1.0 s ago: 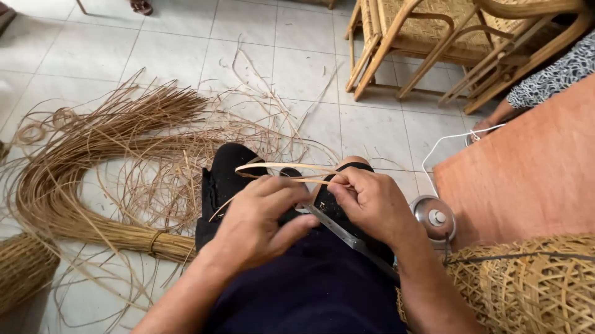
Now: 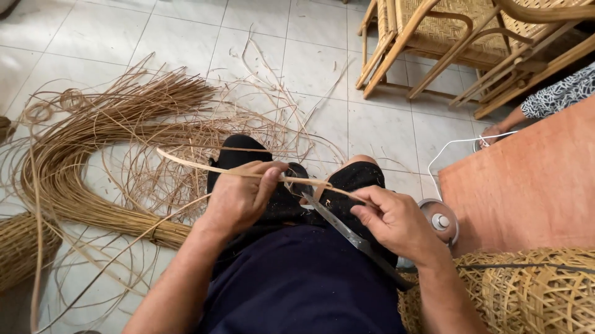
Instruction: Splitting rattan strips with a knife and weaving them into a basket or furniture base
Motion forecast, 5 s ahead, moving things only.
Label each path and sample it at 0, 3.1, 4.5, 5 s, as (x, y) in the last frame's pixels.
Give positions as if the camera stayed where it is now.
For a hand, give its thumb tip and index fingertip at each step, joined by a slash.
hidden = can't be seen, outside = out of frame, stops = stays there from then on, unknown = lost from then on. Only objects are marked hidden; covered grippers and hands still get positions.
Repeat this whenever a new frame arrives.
long rattan strip: (251, 174) (421, 98) (268, 172) (247, 185)
left hand: (275, 171)/(287, 168) (80, 69)/(90, 75) (316, 179)/(329, 167) (281, 181)/(296, 171)
right hand: (354, 211)/(352, 203) (579, 156)/(571, 158) (318, 193)/(324, 198) (328, 194)/(327, 193)

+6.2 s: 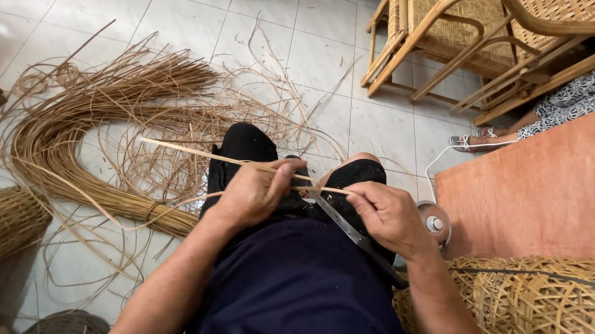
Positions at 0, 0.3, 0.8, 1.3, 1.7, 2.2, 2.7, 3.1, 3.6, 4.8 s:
long rattan strip: (246, 164) (246, 175) (283, 162) (237, 161) (259, 177) (286, 175) (241, 171) (309, 188) (289, 163) (314, 145)
left hand: (287, 171)/(299, 182) (285, 174)/(299, 166) (339, 180)/(351, 182) (280, 168)/(293, 165) (312, 180)/(325, 172) (344, 180)/(357, 186) (287, 162)/(302, 161) (322, 190)/(331, 174) (321, 175)/(340, 183) (350, 191)/(359, 172)
right hand: (351, 196)/(346, 200) (358, 205)/(354, 203) (336, 194)/(348, 206) (370, 202)/(367, 211) (350, 197)/(349, 201) (347, 195)/(349, 202) (370, 202)/(368, 205) (348, 196)/(350, 201) (345, 201)/(346, 204) (382, 197)/(375, 197)

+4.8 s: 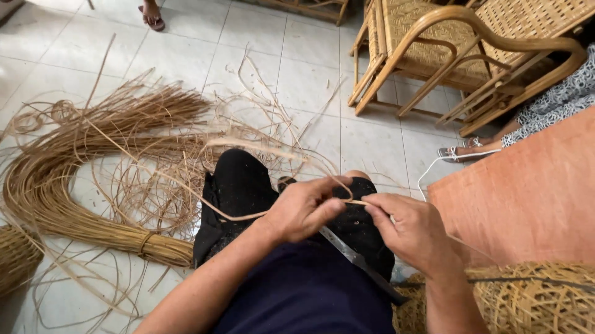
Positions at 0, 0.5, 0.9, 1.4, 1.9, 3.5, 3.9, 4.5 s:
long rattan strip: (302, 160) (307, 178) (297, 174) (280, 200) (235, 198) hidden (100, 183) (241, 173)
thin split rattan strand: hidden hidden hidden hidden (382, 211) (295, 186) (313, 150) (351, 124)
left hand: (338, 201)/(347, 183) (358, 194)/(367, 192) (342, 191)/(361, 201) (316, 205)/(338, 214) (261, 191)/(280, 188) unknown
right hand: (369, 206)/(362, 206) (356, 212)/(356, 217) (352, 216)/(350, 224) (348, 226)/(345, 231) (395, 220)/(388, 225) (451, 192)/(441, 188) (528, 133)/(517, 134) (369, 168)/(360, 158)

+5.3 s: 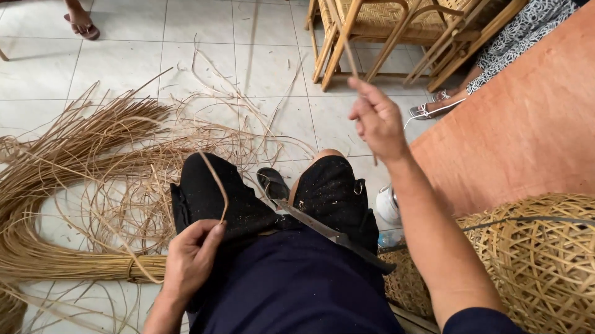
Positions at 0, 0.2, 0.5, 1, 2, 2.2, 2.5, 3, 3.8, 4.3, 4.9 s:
knife with black handle: (337, 237) (337, 237) (337, 237) (331, 235) (335, 219) (312, 203) (270, 191) (275, 185) (290, 207) (287, 199) (284, 197)
long rattan strip: (224, 206) (224, 216) (245, 210) (262, 202) (257, 204) (258, 199) (270, 216) (277, 212) (288, 193) (293, 197) (287, 193)
thin split rattan strand: (351, 60) (363, 89) hidden hidden hidden hidden hidden hidden hidden hidden hidden
left hand: (222, 230)/(228, 228) (218, 238)/(224, 240) (236, 225)/(246, 226) (254, 210)/(268, 211) (249, 210)/(264, 215) (252, 208)/(263, 216) (263, 221)/(272, 231) (271, 222)/(280, 221) (282, 204)/(283, 204) (285, 210)/(286, 209) (277, 206)/(279, 209)
right hand: (355, 106)/(350, 84) (373, 151)/(368, 138) (371, 203)/(366, 203) (344, 226)/(343, 215) (359, 244)/(332, 216) (329, 218)/(302, 208) (294, 204)/(274, 194) (284, 214)/(280, 194) (311, 223)/(298, 202) (305, 215)/(295, 188) (302, 218)/(292, 188)

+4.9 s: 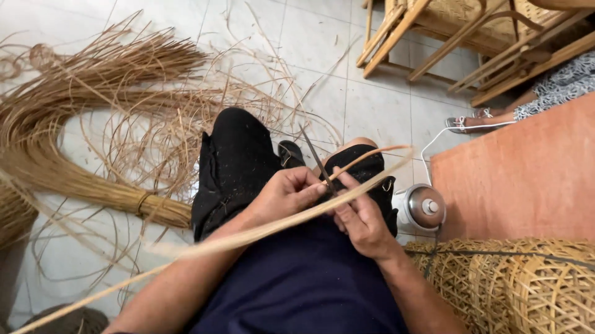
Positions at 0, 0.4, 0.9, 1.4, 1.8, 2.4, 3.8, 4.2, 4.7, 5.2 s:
knife with black handle: (328, 182) (323, 184) (334, 209) (361, 241) stops
long rattan strip: (330, 178) (328, 186) (280, 142) (313, 202) (307, 195) (311, 200) (268, 166) (308, 205) (263, 208) (242, 201)
thin split rattan strand: hidden hidden hidden hidden hidden hidden hidden hidden (322, 173) (409, 86)
left hand: (317, 189)/(317, 191) (317, 194)/(317, 195) (274, 157)/(275, 163) (304, 206)/(301, 214) (300, 203)/(302, 203) (305, 206)/(307, 203) (312, 212)/(314, 216) (305, 212)/(303, 215) (258, 164)/(279, 188) (259, 171)/(266, 168)
right hand: (340, 207)/(335, 174) (339, 206)/(332, 179) (348, 232)/(342, 205) (340, 236)/(330, 218) (317, 194)/(316, 197) (329, 196)/(321, 206) (312, 198)/(323, 205) (317, 188)/(324, 215) (352, 163)/(346, 188) (491, 120)/(466, 140)

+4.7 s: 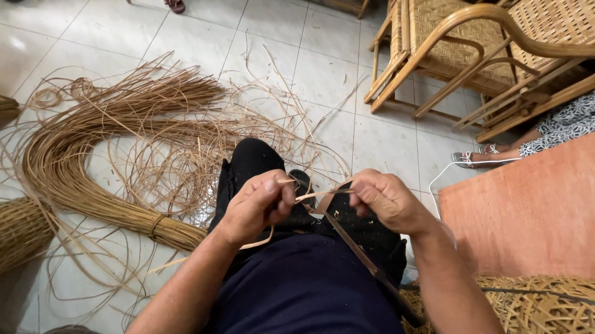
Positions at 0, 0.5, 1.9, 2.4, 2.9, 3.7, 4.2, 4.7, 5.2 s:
knife with black handle: (370, 266) (370, 266) (370, 266) (370, 266) (370, 266) (370, 266) (379, 240) (359, 229) (351, 216)
long rattan strip: (274, 223) (255, 215) (261, 193) (252, 195) (253, 172) (299, 190) (269, 214) (262, 211) (254, 219)
thin split rattan strand: (330, 192) (411, 114) hidden (422, 164) hidden hidden hidden hidden hidden
left hand: (272, 181)/(290, 204) (272, 188)/(278, 186) (270, 184)/(276, 175) (266, 188)/(272, 180) (250, 182)/(271, 191) (295, 191)/(315, 205) (326, 197)/(330, 203) (345, 198)/(344, 204) (342, 202)/(341, 213)
right hand: (359, 183)/(353, 207) (488, 145)/(465, 164) (539, 129)/(528, 130) (424, 217)/(418, 221) (364, 318)/(366, 311) (404, 257)/(399, 260) (392, 275)/(389, 252) (368, 252)/(359, 230) (360, 241)/(355, 212)

